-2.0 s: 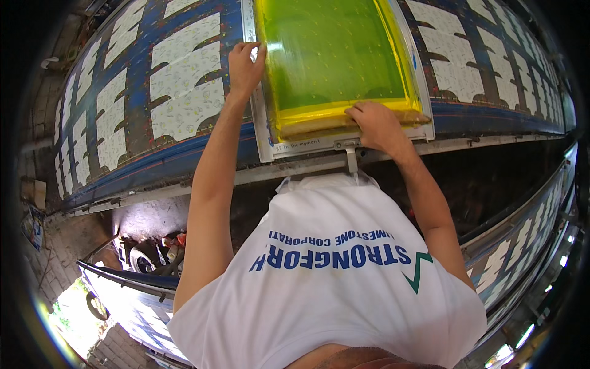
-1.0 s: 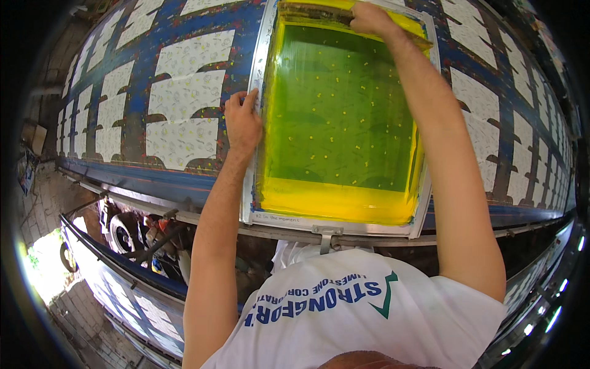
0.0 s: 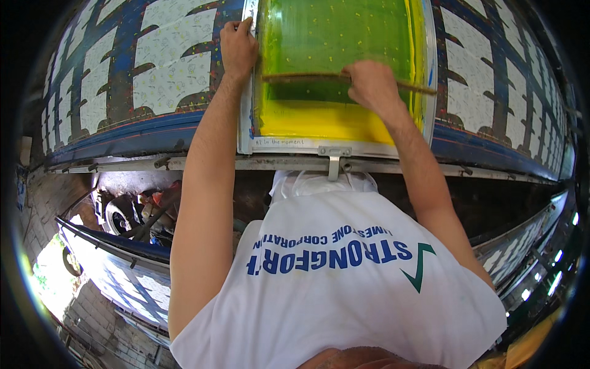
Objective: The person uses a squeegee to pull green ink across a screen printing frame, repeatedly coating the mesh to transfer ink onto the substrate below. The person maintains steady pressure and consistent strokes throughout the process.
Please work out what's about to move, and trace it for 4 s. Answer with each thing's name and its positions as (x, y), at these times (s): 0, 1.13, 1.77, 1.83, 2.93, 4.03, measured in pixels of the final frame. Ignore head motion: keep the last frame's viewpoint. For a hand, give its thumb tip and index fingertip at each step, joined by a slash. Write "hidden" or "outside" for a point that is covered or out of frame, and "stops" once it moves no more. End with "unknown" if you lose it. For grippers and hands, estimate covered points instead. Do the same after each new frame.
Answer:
aluminium screen printing frame with green mesh: (337, 46) (332, 46) (330, 45) (329, 46) (438, 58) (468, 84)
wooden squeegee: (348, 80) (337, 142) (336, 147) (336, 147) (426, 147) (459, 155)
left hand: (249, 31)/(251, 18) (250, 30)/(242, 18) (241, 36)/(233, 23) (241, 35)/(233, 23) (340, 21)/(336, 5) (406, 49)/(402, 32)
right hand: (360, 85)/(351, 78) (344, 150)/(331, 130) (435, 130)/(437, 128) (432, 126)/(434, 124) (477, 123)/(483, 123) (492, 146)/(493, 138)

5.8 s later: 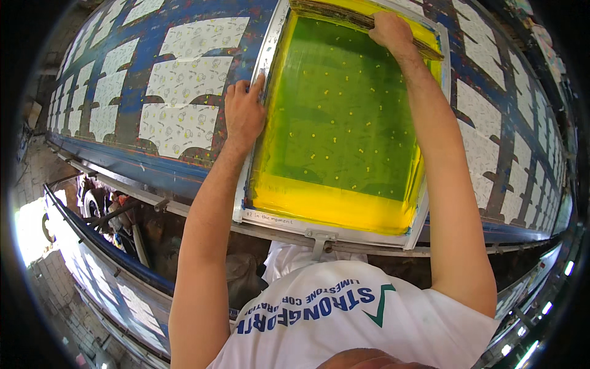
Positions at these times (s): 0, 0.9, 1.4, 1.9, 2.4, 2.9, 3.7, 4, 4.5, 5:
aluminium screen printing frame with green mesh: (343, 115) (343, 110) (344, 113) (347, 126) (350, 124) (346, 116) (358, 116) (369, 109) (457, 139) (472, 156)
wooden squeegee: (369, 25) (384, 14) (388, 87) (349, 182) (344, 200) (327, 218) (326, 225) (329, 229) (428, 234) (445, 239)
left hand: (254, 99)/(262, 76) (248, 100)/(259, 77) (248, 94)/(260, 72) (261, 85)/(268, 67) (271, 84)/(267, 66) (258, 81)/(256, 65) (251, 87)/(247, 70) (250, 84)/(247, 67) (376, 98)/(377, 79) (417, 127)/(420, 110)
right hand: (374, 31)/(378, 25) (382, 18)/(385, 12) (384, 89)/(388, 87) (363, 195)/(360, 183) (360, 214)/(354, 201) (337, 241)/(333, 223) (410, 193)/(426, 178) (421, 198)/(439, 179) (479, 204)/(488, 190) (484, 211)/(492, 199)

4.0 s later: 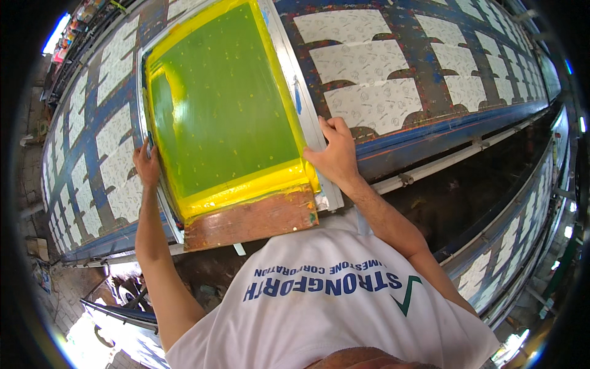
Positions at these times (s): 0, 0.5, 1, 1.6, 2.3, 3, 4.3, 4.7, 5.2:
aluminium screen printing frame with green mesh: (224, 109) (323, 69) (363, 71) (368, 87) (360, 80) (358, 81) (355, 83) (356, 84) (361, 84)
wooden squeegee: (252, 220) (355, 176) (394, 169) (394, 170) (397, 160) (348, 29) (324, 14) (350, 77) (387, 147)
left hand: (155, 146)/(147, 136) (224, 97)/(215, 83) (274, 90)/(265, 76) (278, 89)/(272, 77) (285, 81)/(281, 71) (279, 99)/(282, 76) (274, 97)/(272, 79) (271, 90)/(269, 80) (289, 81)/(276, 67)
right hand: (310, 147)/(321, 119) (411, 112)/(415, 91) (433, 115)/(437, 97) (431, 116)/(439, 97) (409, 161)/(398, 146) (354, 35)/(349, 29) (331, 13)/(323, 10) (361, 72)/(347, 72) (401, 148)/(390, 140)

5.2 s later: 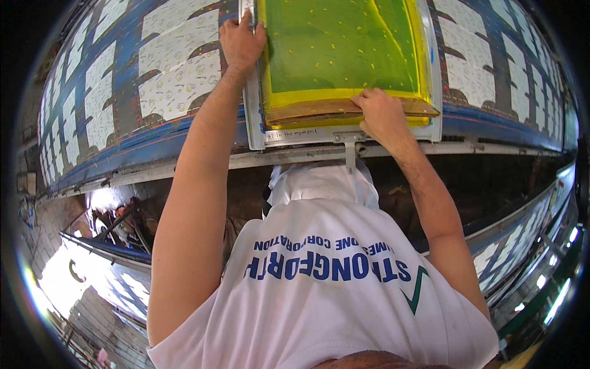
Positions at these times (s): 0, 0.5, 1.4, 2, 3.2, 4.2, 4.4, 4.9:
aluminium screen printing frame with green mesh: (341, 39) (344, 37) (347, 30) (354, 20) (462, 55) (455, 61) (459, 61) (460, 58)
wooden squeegee: (352, 110) (355, 116) (350, 135) (357, 137) (468, 140) (480, 128) (474, 129) (462, 36)
left hand: (259, 24)/(249, 10) (256, 25)/(247, 11) (240, 30)/(232, 18) (234, 27)/(229, 15) (396, 31)/(391, 16) (408, 26)/(404, 17) (408, 27)/(406, 23) (408, 32)/(409, 27)
right hand: (369, 115)/(357, 103) (369, 124)/(358, 112) (418, 86)/(431, 74) (434, 85)/(445, 73) (494, 108)/(498, 98) (485, 136)/(479, 121) (476, 134)/(473, 119) (465, 44)/(458, 33)

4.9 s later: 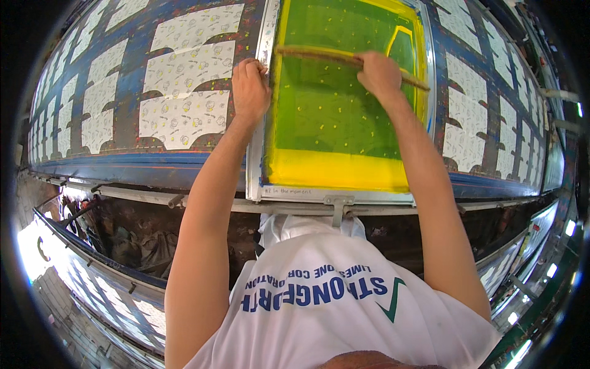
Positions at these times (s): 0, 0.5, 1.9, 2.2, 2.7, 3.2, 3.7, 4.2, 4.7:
aluminium screen printing frame with green mesh: (343, 92) (342, 90) (346, 101) (348, 98) (348, 93) (337, 90) (352, 92) (362, 90) (440, 112)
wooden squeegee: (355, 62) (349, 17) (357, 146) (354, 172) (353, 184) (351, 195) (352, 195) (361, 199) (442, 196)
left hand: (262, 72)/(259, 67) (253, 78)/(255, 69) (259, 73)/(259, 67) (260, 69)/(261, 61) (255, 66)/(255, 61) (247, 63)/(239, 64) (253, 70)/(239, 58) (248, 69)/(232, 58) (364, 71)/(351, 49)
right hand: (364, 72)/(357, 58) (354, 22)/(354, 17) (367, 155)/(360, 143) (360, 176)/(358, 166) (356, 191)/(354, 179) (387, 183)/(395, 159) (409, 152)/(423, 138) (422, 154)/(437, 139) (471, 158)/(478, 148)

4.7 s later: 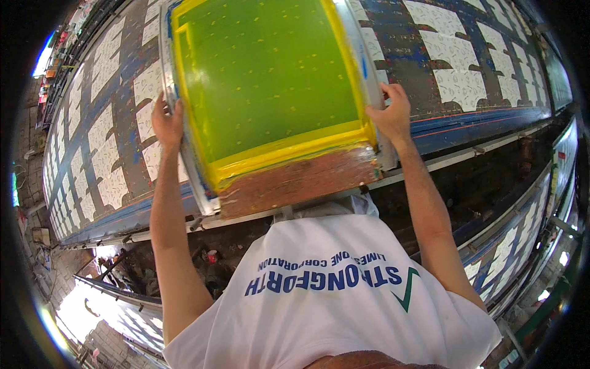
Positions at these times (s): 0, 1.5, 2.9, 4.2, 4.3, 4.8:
aluminium screen printing frame with green mesh: (269, 81) (326, 82) (317, 71) (327, 82) (330, 80) (328, 77)
wooden squeegee: (300, 183) (354, 168) outside (348, 136) (349, 141) (351, 153)
left hand: (179, 101)/(162, 93) (243, 83)/(237, 71) (234, 98)/(234, 76) (236, 85)/(234, 67) (238, 82)/(235, 66) (243, 80)/(231, 66)
right hand: (369, 105)/(379, 85) (381, 178)/(365, 162) outside (363, 139)/(352, 128) (363, 147)/(353, 136) (365, 159)/(358, 150)

